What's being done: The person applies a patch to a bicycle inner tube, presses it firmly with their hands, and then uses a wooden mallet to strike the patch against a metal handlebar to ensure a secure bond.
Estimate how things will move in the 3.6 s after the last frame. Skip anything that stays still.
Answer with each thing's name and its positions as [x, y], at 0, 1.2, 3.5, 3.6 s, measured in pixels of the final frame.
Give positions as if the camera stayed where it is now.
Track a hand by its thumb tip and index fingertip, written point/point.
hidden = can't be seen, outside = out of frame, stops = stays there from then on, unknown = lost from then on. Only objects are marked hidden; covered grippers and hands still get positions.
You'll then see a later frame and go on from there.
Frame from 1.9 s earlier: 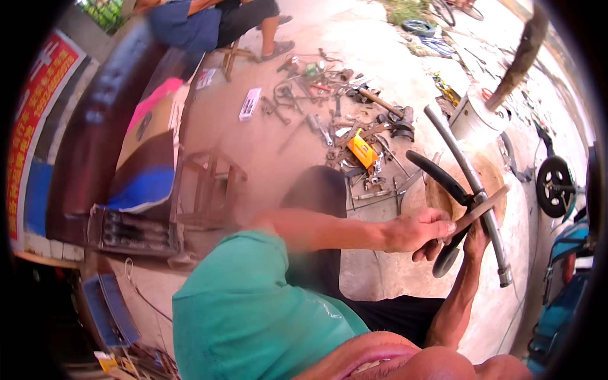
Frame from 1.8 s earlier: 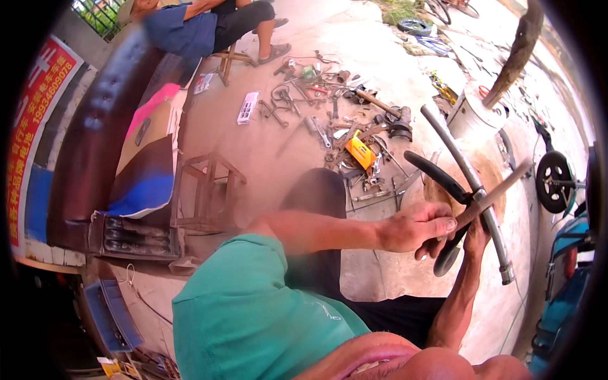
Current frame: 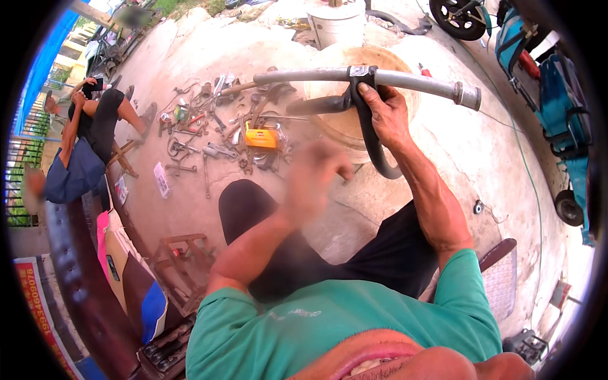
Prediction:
flat rusty file: hidden [356, 107] [335, 126] [360, 111]
left hand: [340, 157]/[348, 163] [340, 151]/[348, 159] [329, 149]/[339, 151] [335, 151]/[344, 154]

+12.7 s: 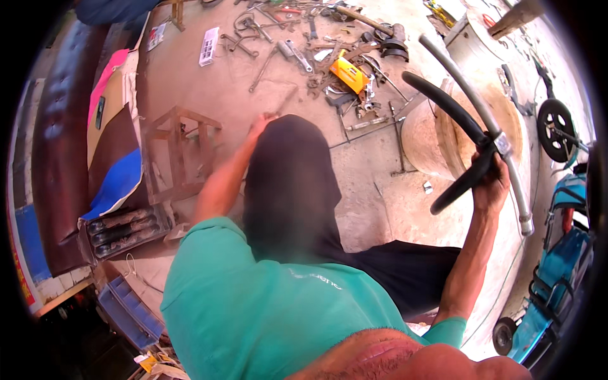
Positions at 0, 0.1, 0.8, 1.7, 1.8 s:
black bicycle inner tube: [485, 147] [489, 159] [482, 172] [520, 193] [519, 180]
silver metal pipe: [494, 131] [500, 142] [498, 151] [337, 85] [314, 78]
flat rusty file: [283, 103] [288, 104] [353, 129] hidden hidden
left hand: [277, 117]/[277, 117] [290, 97]/[292, 95] [448, 121]/[447, 102] [302, 119]/[298, 113] [288, 112]/[281, 109]
right hand: [500, 159]/[493, 140] [498, 160]/[493, 145] [490, 164]/[484, 151] [527, 180]/[517, 178] [525, 178]/[514, 176]

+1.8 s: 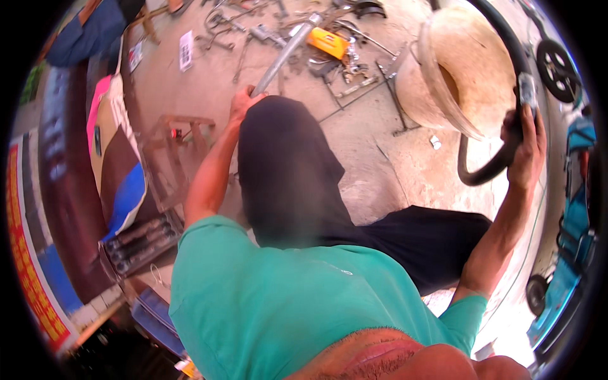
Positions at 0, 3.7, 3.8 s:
black bicycle inner tube: [521, 109] [505, 132] [510, 136]
beige plastic bucket: [456, 74] [427, 48] [430, 47]
left hand: [265, 97]/[259, 95] [439, 1]/[427, 7] [434, 1]/[421, 7]
right hand: [526, 106]/[514, 106] [519, 101]/[513, 94] [530, 107]/[523, 98]

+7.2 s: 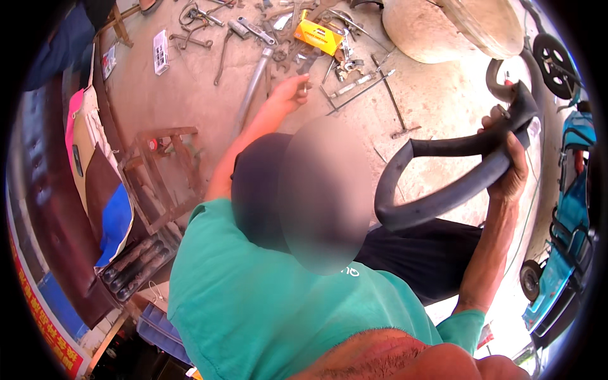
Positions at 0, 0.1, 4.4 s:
gray pistol-grip tool: [308, 61] [308, 61] [411, 12]
left hand: [311, 75]/[310, 78] [307, 76]/[306, 77] [540, 135]/[542, 127]

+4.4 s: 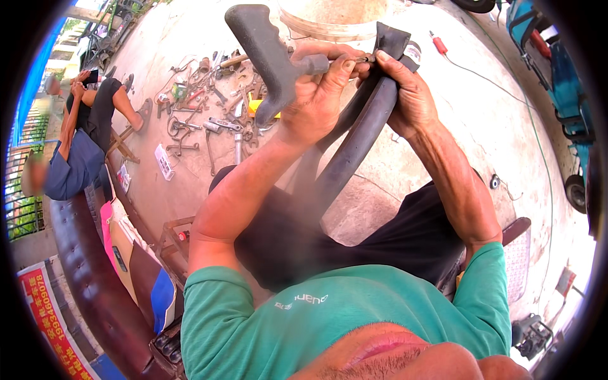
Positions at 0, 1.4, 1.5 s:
gray pistol-grip tool: [275, 65] [259, 58] [263, 63]
left hand: [351, 62]/[352, 55] [314, 52]/[318, 50] [308, 68]/[311, 68]

